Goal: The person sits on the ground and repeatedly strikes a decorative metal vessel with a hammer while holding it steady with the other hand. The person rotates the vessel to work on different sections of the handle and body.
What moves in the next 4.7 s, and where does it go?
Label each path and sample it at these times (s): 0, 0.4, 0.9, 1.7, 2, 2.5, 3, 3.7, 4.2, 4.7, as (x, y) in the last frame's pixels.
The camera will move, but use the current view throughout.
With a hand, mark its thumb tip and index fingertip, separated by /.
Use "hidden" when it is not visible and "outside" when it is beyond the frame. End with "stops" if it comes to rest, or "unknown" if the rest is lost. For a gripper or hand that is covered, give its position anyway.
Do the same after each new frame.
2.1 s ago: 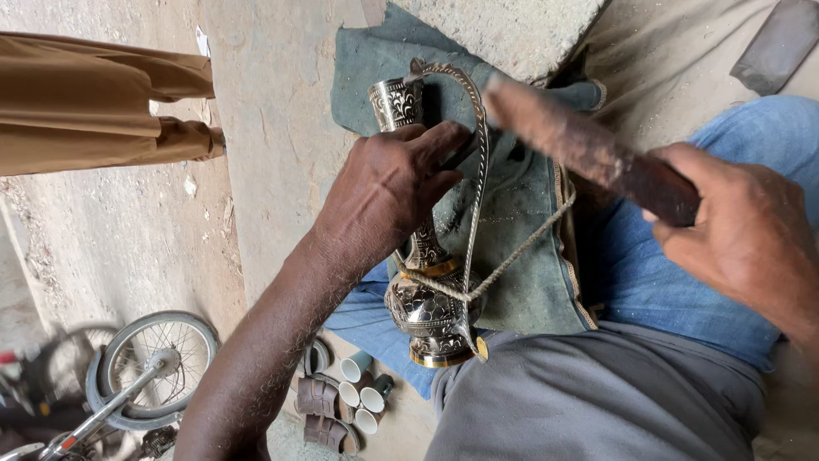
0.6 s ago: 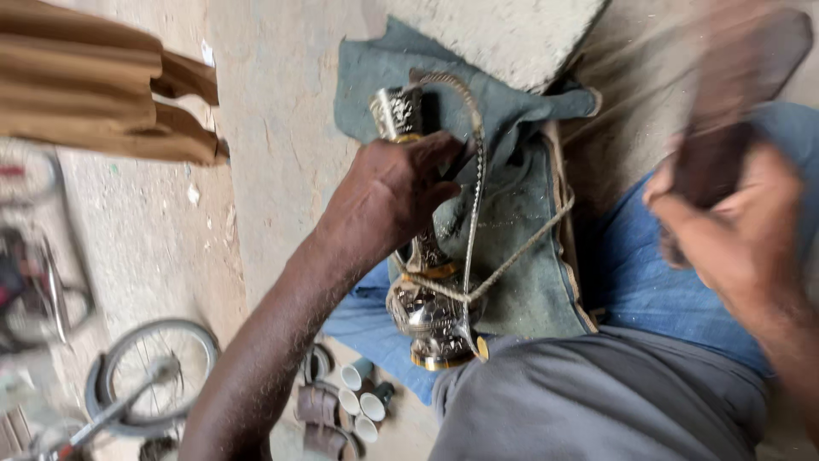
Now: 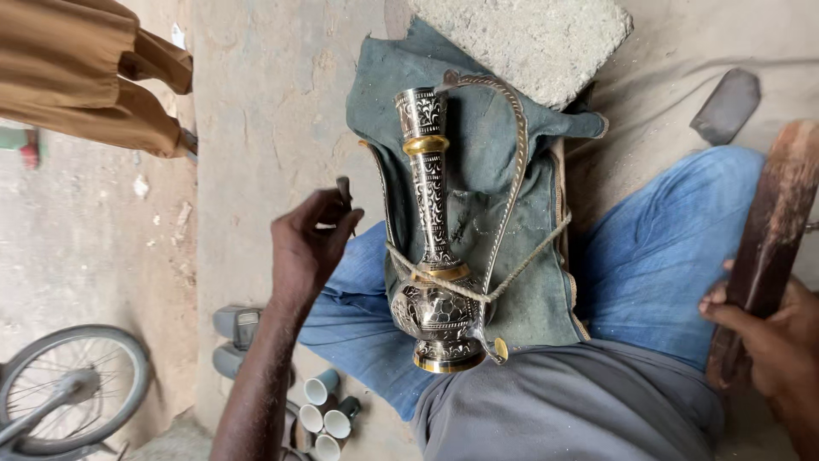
engraved metal ewer: (436, 241) (436, 241) (436, 241) (436, 241) (436, 241) (436, 241) (436, 241) (440, 253) (461, 260) (461, 260)
wooden striking stick: (765, 254) (742, 244) (741, 226) (641, 197) (695, 158) (757, 229) (564, 356) (564, 356) (564, 356) (639, 276)
small metal chisel: (347, 205) (362, 231) (464, 167) (489, 179) (505, 170) (385, 203) (407, 251) (434, 259) (397, 253) (477, 143)
left hand: (358, 212)/(347, 201) (375, 238)/(365, 228) (481, 198)/(478, 156) (495, 200)/(502, 157) (501, 196)/(512, 155) (405, 219)/(391, 199) (425, 266)/(418, 251) (438, 266)/(440, 245) (404, 261)/(409, 233) (497, 185)/(490, 140)
right hand: (706, 298)/(726, 263) (699, 279)/(718, 239) (704, 303)/(720, 254) (790, 263)/(779, 186) outside/(806, 192) (752, 296)/(782, 251) (672, 338)/(680, 286) (491, 357)/(494, 324) (643, 312)/(647, 287) (659, 310)/(665, 243)

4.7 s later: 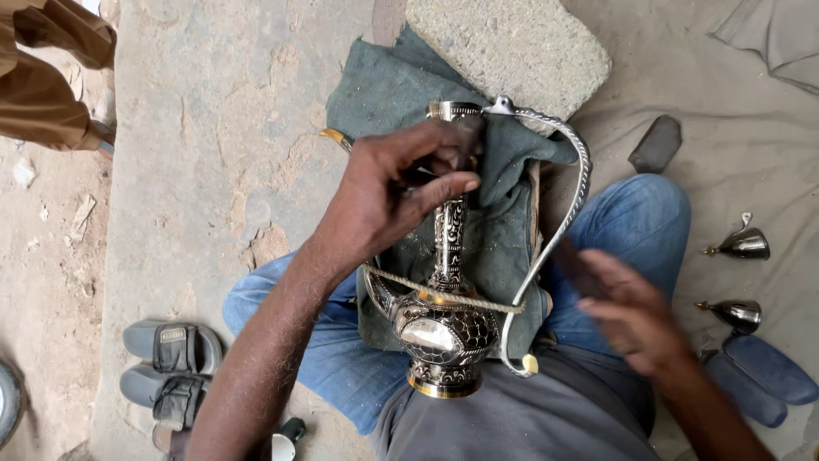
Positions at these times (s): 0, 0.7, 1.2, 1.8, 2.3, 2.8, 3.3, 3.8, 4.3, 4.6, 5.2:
engraved metal ewer: (448, 262) (448, 262) (448, 262) (448, 262) (448, 262) (445, 253) (451, 251) (451, 251) (518, 216) (508, 217) (461, 215)
wooden striking stick: (582, 275) (657, 169) (680, 155) (570, 294) (559, 342) stops
small metal chisel: (458, 143) (477, 164) (476, 149) (384, 247) (398, 273) (409, 317) (421, 363) (442, 356) (441, 376) (444, 345) (388, 305)
loop of pale rope: (444, 297) (444, 297) (444, 297) (444, 297) (444, 297) (444, 297) (479, 347) (469, 351) (468, 348) (465, 313) (455, 305)
left hand: (476, 186)/(470, 141) (478, 195)/(482, 142) (479, 186)/(476, 143) (378, 254)/(393, 227) (406, 278)/(411, 250) (413, 316)/(408, 249) (426, 356)/(424, 324) (448, 358)/(444, 330) (456, 362)/(450, 337) (441, 332)/(452, 304) (384, 305)/(392, 277)
right hand: (590, 305)/(595, 246) (686, 244)/(690, 193) (732, 228)/(731, 141) (590, 344)/(581, 290) (553, 319)/(555, 270) (514, 332)/(540, 244) (514, 318)/(530, 289) (495, 242)/(496, 197) (519, 213)/(580, 115) (522, 198)/(559, 96) (475, 193)/(473, 127)

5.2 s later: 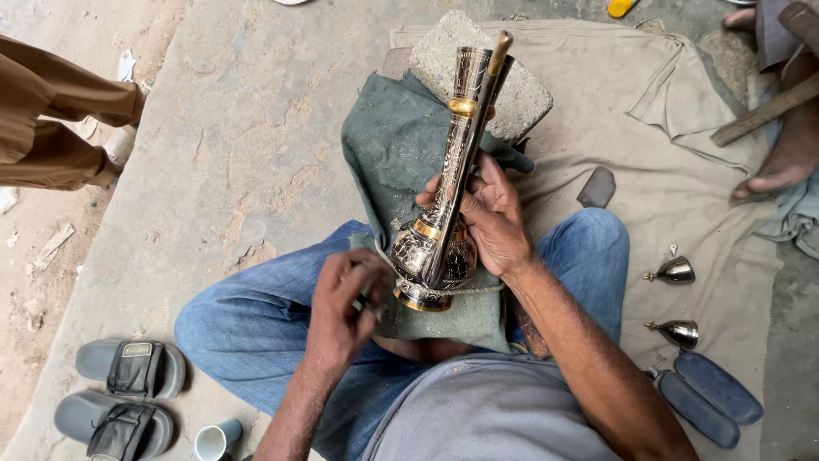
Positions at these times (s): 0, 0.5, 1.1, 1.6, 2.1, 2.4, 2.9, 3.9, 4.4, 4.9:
engraved metal ewer: (443, 207) (422, 205) (400, 203) (443, 199) stops
wooden striking stick: (529, 327) (529, 327) (529, 327) (529, 327) (535, 327) (563, 322) (668, 195) (647, 175) (651, 198) (646, 171)
small metal chisel: (375, 295) (343, 210) (300, 195) (353, 145) (379, 148) (441, 155) (485, 167) stops
left hand: (371, 296)/(381, 266) (350, 224)/(349, 205) (309, 203)/(321, 205) (358, 153)/(368, 153) (389, 149)/(382, 138) (457, 175)/(459, 138) (481, 188)/(488, 156) stops
right hand: (454, 191)/(453, 149) (419, 195)/(411, 173) (451, 251)/(447, 238) (493, 273)/(494, 258) (519, 302)/(509, 254) (540, 302)/(544, 260) (632, 285)/(649, 231) (658, 230)/(646, 167) (685, 243)/(675, 180) (655, 232)/(645, 175)

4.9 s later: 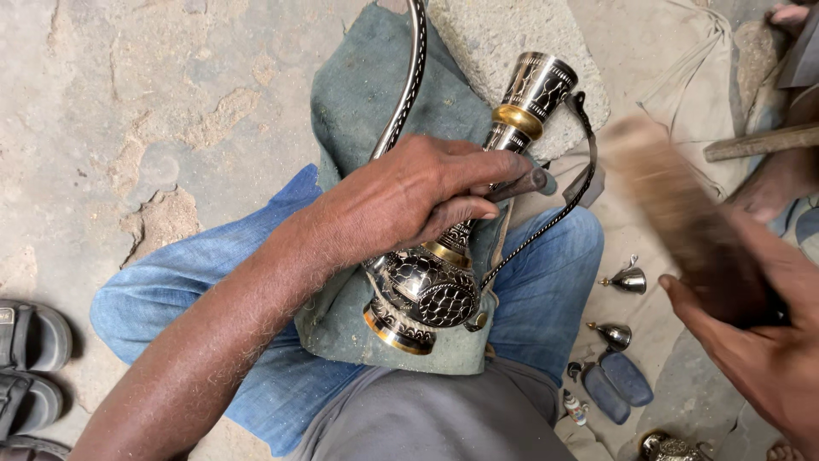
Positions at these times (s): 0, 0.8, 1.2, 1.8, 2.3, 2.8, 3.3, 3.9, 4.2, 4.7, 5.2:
wooden striking stick: (697, 230) (786, 297) (685, 239) (768, 263) (715, 233) (668, 202) (704, 221) (610, 224) (678, 209) (716, 221) (719, 230)
small metal chisel: (514, 188) (514, 192) (511, 193) (502, 163) (507, 174) (503, 180) (505, 190) (512, 192) (516, 188) (523, 190) (532, 191)
left hand: (500, 216)/(528, 168) (502, 214)/(523, 170) (501, 217)/(524, 170) (496, 203)/(516, 151) (499, 210)/(511, 167) (493, 206)/(514, 159) (494, 214)/(512, 171) (502, 215)/(523, 167) (501, 219)/(523, 170) (509, 216)/(534, 169) (520, 220)/(543, 175)
right hand: (671, 289)/(683, 222) (687, 279)/(709, 255) (799, 288)/(735, 275) (680, 278)/(716, 247) (629, 309)/(654, 260) (643, 263)/(665, 217) (635, 267)/(642, 263) (637, 270)/(659, 226) (639, 267)/(663, 233) (636, 247)/(656, 222) (643, 259)/(669, 232)

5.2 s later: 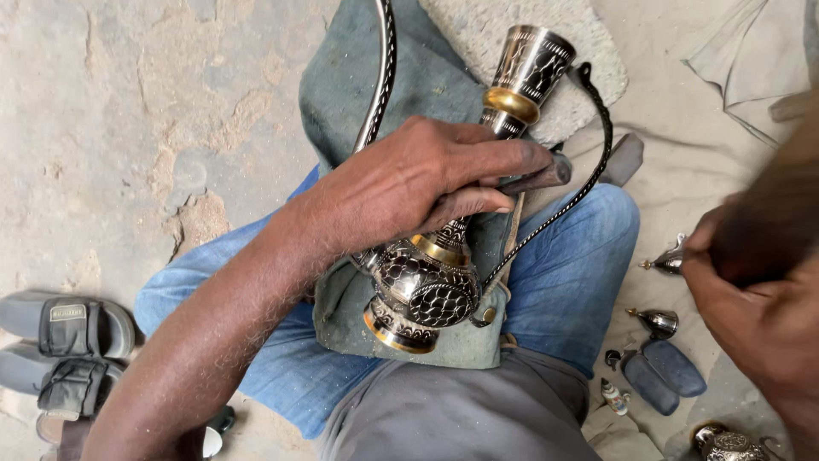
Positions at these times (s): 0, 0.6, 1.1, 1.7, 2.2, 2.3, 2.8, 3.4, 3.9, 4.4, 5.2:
wooden striking stick: (774, 205) (771, 207) (815, 224) (812, 286) outside outside outside (782, 173) outside (794, 154) outside
small metal chisel: (531, 178) (536, 186) (535, 192) (516, 181) (508, 143) (510, 144) (508, 148) (512, 155) (516, 152) (511, 154) (506, 167)
left hand: (517, 210)/(545, 158) (516, 218)/(559, 166) (517, 219)/(563, 175) (501, 201)/(532, 161) (504, 183)/(514, 130) (501, 183)/(510, 123) (504, 184)/(511, 129) (504, 187)/(517, 135) (506, 183)/(519, 129) (502, 182)/(514, 132) (506, 193)/(522, 160)
right hand: (679, 241)/(711, 209) (708, 266)/(745, 242) (727, 268)/(757, 261) (745, 264)/(770, 255) (776, 280)/(810, 265) (768, 271)/(803, 250) (793, 234)/(795, 211) (774, 228)/(775, 203) outside (818, 228)/outside (776, 253)/(802, 224)

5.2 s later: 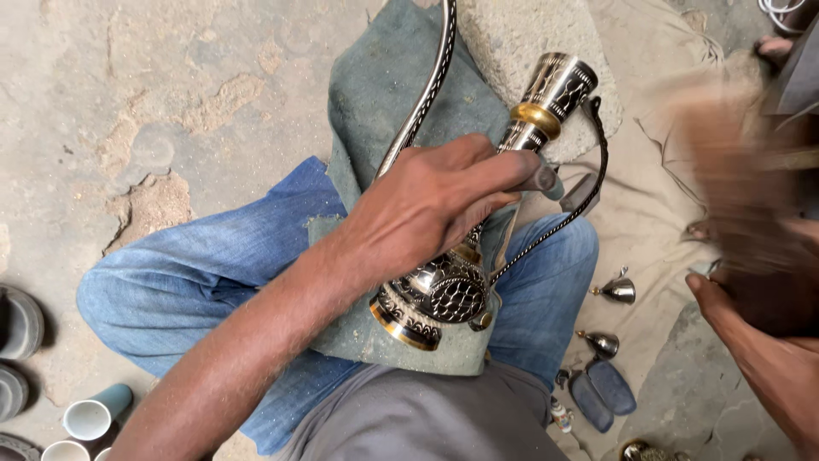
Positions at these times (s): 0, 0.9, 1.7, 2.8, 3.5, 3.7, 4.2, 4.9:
wooden striking stick: (742, 205) (670, 192) (704, 159) (674, 169) (666, 186) (650, 208) (681, 310) (585, 265)
small metal chisel: (527, 179) (498, 164) (514, 168) (514, 167) (517, 174) (514, 190) (527, 193) (528, 205)
left hand: (525, 202)/(543, 174) (503, 207)/(505, 153) (505, 203)/(521, 140) (504, 203)/(520, 143) (503, 207)/(514, 154) (507, 213)/(517, 167) (513, 221)/(531, 175) (516, 227)/(540, 189)
right hand: (707, 284)/(726, 262) (662, 265)/(677, 242) (664, 249)/(675, 251) (672, 251)/(675, 243) (668, 263)/(678, 251) (655, 279)/(660, 245) (612, 314)/(642, 276) (583, 321)/(609, 294)

